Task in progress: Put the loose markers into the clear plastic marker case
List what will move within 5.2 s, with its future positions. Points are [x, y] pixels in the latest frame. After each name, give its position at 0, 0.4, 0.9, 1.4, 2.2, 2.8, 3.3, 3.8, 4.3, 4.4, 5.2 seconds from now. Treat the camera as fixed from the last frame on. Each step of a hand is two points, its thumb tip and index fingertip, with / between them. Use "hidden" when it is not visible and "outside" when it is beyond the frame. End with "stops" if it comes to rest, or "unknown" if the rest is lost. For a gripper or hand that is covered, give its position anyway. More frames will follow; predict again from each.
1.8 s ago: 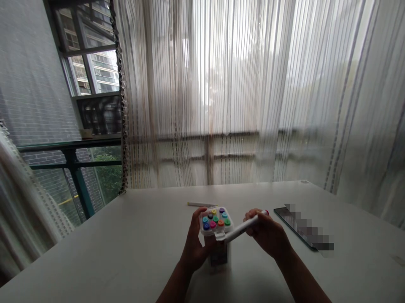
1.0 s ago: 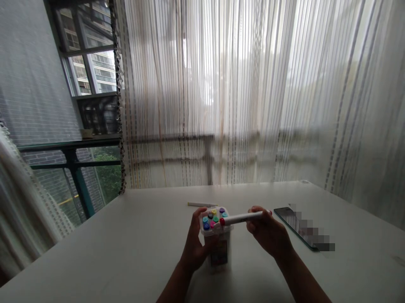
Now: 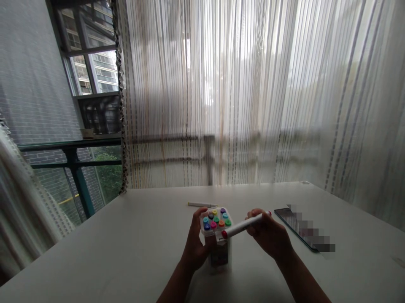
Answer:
white marker with red cap: [246, 225] [243, 202] [214, 209] hidden hidden [219, 215] stops
white marker with yellow cap: [202, 205] [202, 205] [202, 205] [202, 205] [202, 205] [202, 205] [208, 206] [201, 199] [199, 215] [199, 215] [200, 209]
left hand: [216, 235]/[207, 209] [215, 235]/[209, 214] [213, 234]/[208, 213] [213, 234]/[207, 212] [213, 233]/[209, 213] [198, 223]/[201, 200] [203, 209]/[205, 206] [208, 210]/[205, 204] [215, 222]/[214, 216] [216, 223]/[215, 217] [209, 215]/[208, 213]
right hand: [262, 211]/[254, 214] [256, 192]/[251, 195] [209, 204]/[216, 208] [211, 207]/[215, 212] [215, 210]/[216, 213] [219, 263]/[214, 233] [223, 267]/[217, 236] unknown

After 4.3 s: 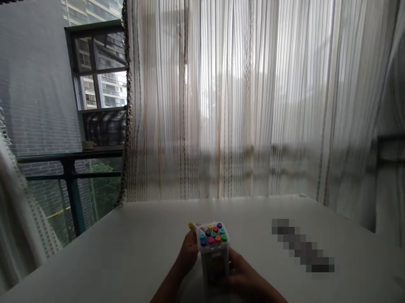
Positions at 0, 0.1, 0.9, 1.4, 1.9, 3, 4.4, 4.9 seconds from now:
white marker with yellow cap: [195, 230] [195, 230] [197, 223] [196, 220] [199, 220] [209, 219] stops
left hand: [210, 237]/[210, 231] [211, 238]/[211, 232] [205, 230]/[204, 228] [203, 228]/[202, 226] [207, 230]/[205, 228] [199, 217]/[204, 214] [198, 223]/[207, 222] [187, 220]/[196, 211]
right hand: [217, 286]/[210, 248] [217, 286]/[210, 248] [216, 287]/[209, 247] [225, 285]/[211, 247] [210, 238]/[207, 240] [213, 242]/[209, 241] stops

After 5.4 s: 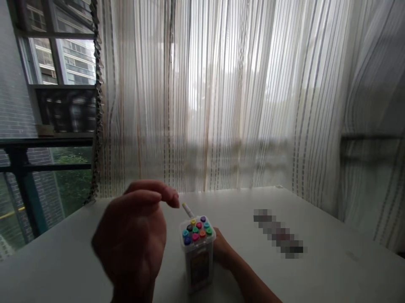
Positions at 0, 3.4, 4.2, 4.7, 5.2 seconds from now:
left hand: [141, 220]/[156, 203] [197, 226]/[191, 230] [178, 214]/[176, 211] stops
right hand: [194, 238]/[191, 236] [206, 215]/[207, 221] [204, 220]/[204, 228] unknown

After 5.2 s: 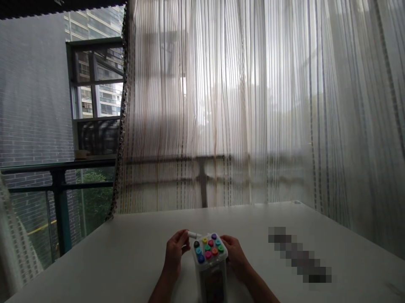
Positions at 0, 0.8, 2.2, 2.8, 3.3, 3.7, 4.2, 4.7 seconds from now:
right hand: [217, 237]/[216, 245] [221, 234]/[222, 239] [220, 232]/[224, 247] [220, 234]/[223, 247] [219, 234]/[221, 244] [221, 233]/[226, 247] [219, 236]/[221, 245] [221, 233]/[226, 248]

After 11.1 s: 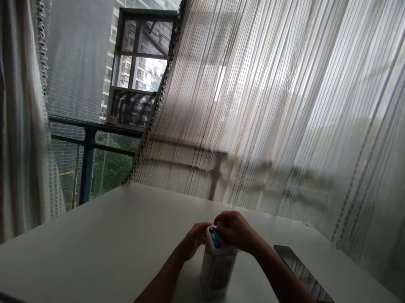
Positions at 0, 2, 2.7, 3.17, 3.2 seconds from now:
clear plastic marker case: [218, 263] [222, 259] [227, 265] [225, 238] [226, 237]
left hand: [209, 222]/[216, 227] [208, 220]/[218, 226] [220, 281]/[229, 258] [214, 228]/[211, 218] [216, 231]/[212, 218]

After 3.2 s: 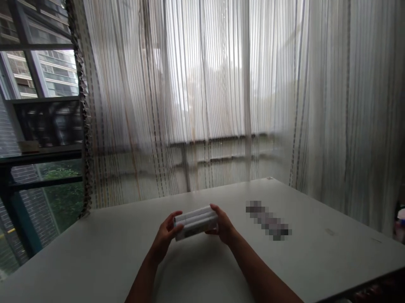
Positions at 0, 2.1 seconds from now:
clear plastic marker case: [196, 223] [199, 184]
left hand: [184, 223]/[182, 212] [201, 229]/[201, 222]
right hand: [212, 204]/[206, 210] [211, 292]/[208, 278]

